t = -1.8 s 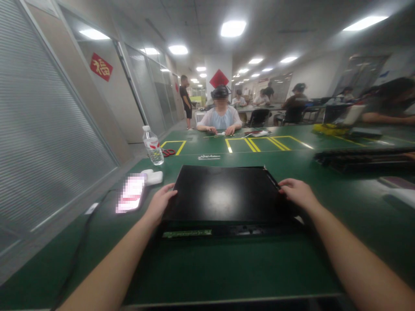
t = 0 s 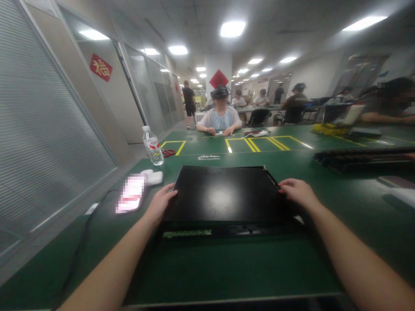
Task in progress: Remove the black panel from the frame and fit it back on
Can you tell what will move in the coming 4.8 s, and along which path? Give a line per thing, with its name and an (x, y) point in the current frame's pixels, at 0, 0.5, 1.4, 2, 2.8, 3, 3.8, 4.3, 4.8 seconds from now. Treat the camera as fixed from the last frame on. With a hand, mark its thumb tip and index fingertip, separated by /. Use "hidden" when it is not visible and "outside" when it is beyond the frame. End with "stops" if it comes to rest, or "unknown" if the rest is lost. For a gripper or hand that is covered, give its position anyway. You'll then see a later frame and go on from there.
left hand: (177, 192)/(180, 184) (177, 192)/(179, 185) (176, 188)/(178, 181) (177, 192)/(178, 185) (183, 198)/(180, 193) (182, 199)/(180, 194) (183, 200)/(180, 194) stops

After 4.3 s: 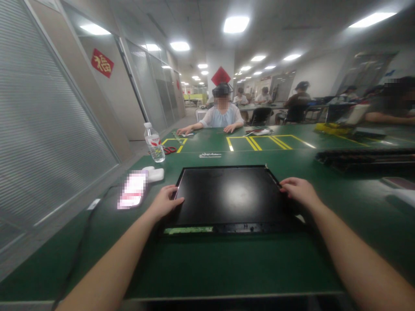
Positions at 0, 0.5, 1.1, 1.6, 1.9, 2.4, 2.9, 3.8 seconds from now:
left hand: (184, 198)/(180, 192) (183, 199)/(181, 191) (180, 196)/(177, 186) (175, 196)/(177, 193) (175, 194)/(179, 191) (174, 187)/(173, 181) (176, 185)/(174, 180) (180, 190)/(182, 178)

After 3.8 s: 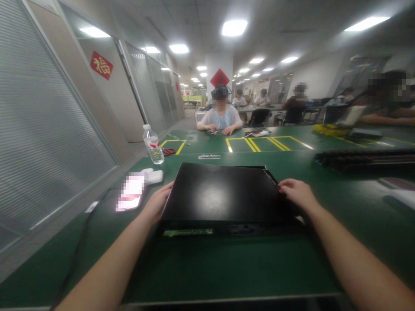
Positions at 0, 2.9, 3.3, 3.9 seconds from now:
flat black panel: (224, 191) (306, 169) (305, 171) (304, 173)
left hand: (179, 192)/(181, 179) (176, 198)/(180, 194) stops
right hand: (282, 189)/(278, 187) (328, 178)/(339, 179) unknown

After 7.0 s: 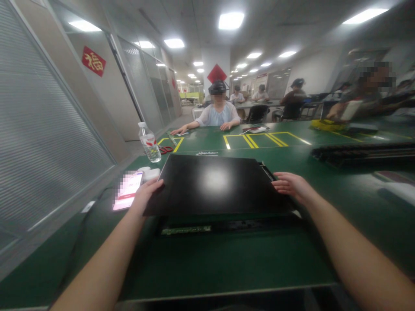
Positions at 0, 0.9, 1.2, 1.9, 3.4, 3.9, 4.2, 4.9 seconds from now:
flat black panel: (217, 183) (221, 187) stops
left hand: (164, 181)/(165, 177) (174, 187)/(174, 183) (173, 188)/(176, 184) (178, 190)/(179, 187) (179, 191)/(177, 184) stops

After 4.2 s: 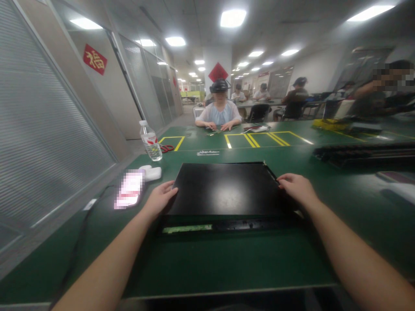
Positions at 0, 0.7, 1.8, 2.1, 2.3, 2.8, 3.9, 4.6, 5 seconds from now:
left hand: (180, 190)/(178, 182) (180, 190)/(178, 182) (179, 186)/(177, 180) (179, 189)/(176, 184) (179, 192)/(178, 188) (180, 194)/(179, 191) (178, 196)/(181, 189) (194, 202)/(195, 189) (192, 198)/(193, 189)

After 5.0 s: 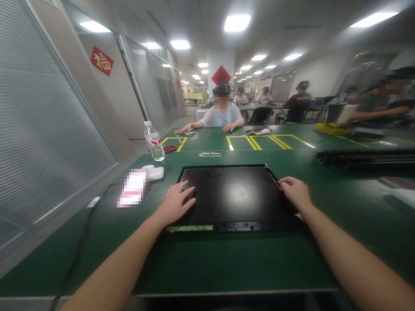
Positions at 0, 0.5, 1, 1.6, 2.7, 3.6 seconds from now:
flat black panel: (228, 192) (227, 190) (225, 188) (227, 185) (223, 184) (225, 182)
black rectangular bezel frame: (229, 226) (228, 223) (227, 219) (228, 215) (225, 213) (227, 215)
left hand: (193, 199)/(194, 189) (185, 191)/(181, 182) (178, 187)/(173, 189) (180, 185)/(177, 184) (178, 182)/(178, 174) (180, 177)/(181, 172)
right hand: (282, 184)/(278, 184) (280, 182)/(276, 183) (278, 180)/(274, 181) stops

